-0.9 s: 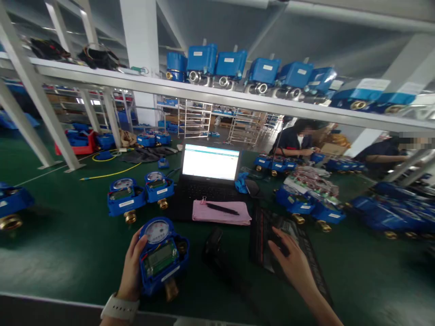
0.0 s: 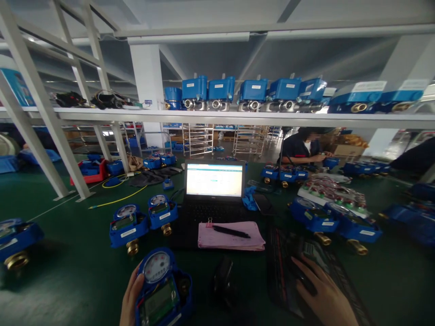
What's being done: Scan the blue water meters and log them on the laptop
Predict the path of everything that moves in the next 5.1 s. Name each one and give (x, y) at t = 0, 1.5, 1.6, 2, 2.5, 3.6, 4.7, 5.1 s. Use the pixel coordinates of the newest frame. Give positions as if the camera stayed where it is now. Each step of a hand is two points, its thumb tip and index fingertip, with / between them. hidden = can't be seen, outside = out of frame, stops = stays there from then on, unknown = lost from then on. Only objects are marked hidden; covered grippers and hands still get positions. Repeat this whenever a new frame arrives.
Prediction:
black computer mouse: (304, 276) (304, 282) (304, 282) (304, 282) (306, 282) (306, 282) (309, 293) (309, 293)
left hand: (142, 268)/(139, 262) (142, 267)/(143, 257) (143, 267)/(144, 257) (145, 265)/(144, 258) (144, 271)/(141, 261) (143, 270)/(143, 263) (146, 271)/(149, 261) (146, 271)/(149, 260)

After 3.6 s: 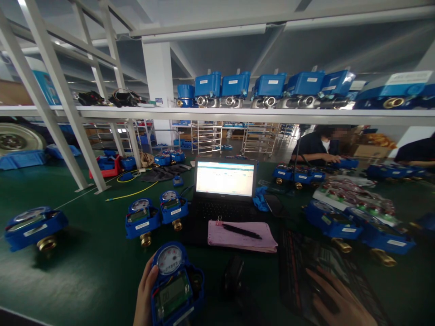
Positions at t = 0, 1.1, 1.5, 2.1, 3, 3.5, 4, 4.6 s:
black computer mouse: (322, 289) (328, 301) (328, 301) (328, 301) (321, 286) stops

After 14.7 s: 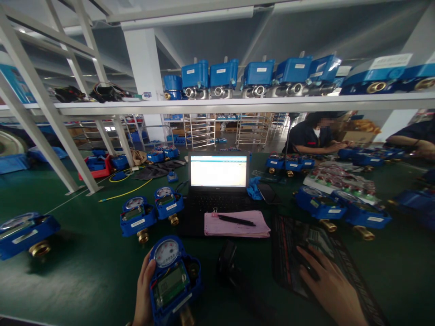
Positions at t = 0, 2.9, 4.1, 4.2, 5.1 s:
black barcode scanner: (228, 259) (237, 312) (229, 261) stops
black computer mouse: (309, 264) (313, 276) (310, 264) stops
right hand: (304, 264)/(297, 248) outside/(240, 314) (304, 264)/(298, 247) (304, 264)/(299, 247) (307, 265)/(301, 247)

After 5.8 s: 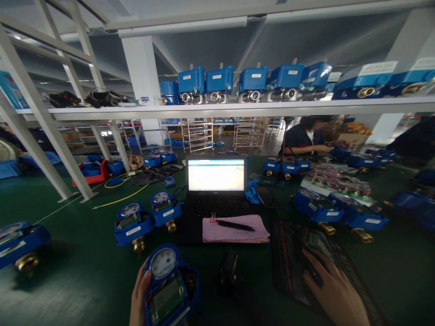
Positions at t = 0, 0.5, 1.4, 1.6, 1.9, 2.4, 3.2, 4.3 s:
left hand: (147, 266)/(139, 265) (149, 264)/(148, 258) (151, 265)/(142, 265) (150, 266)/(139, 267) (151, 266)/(140, 267) (151, 267)/(140, 266) (150, 266)/(143, 264) (151, 265)/(144, 263)

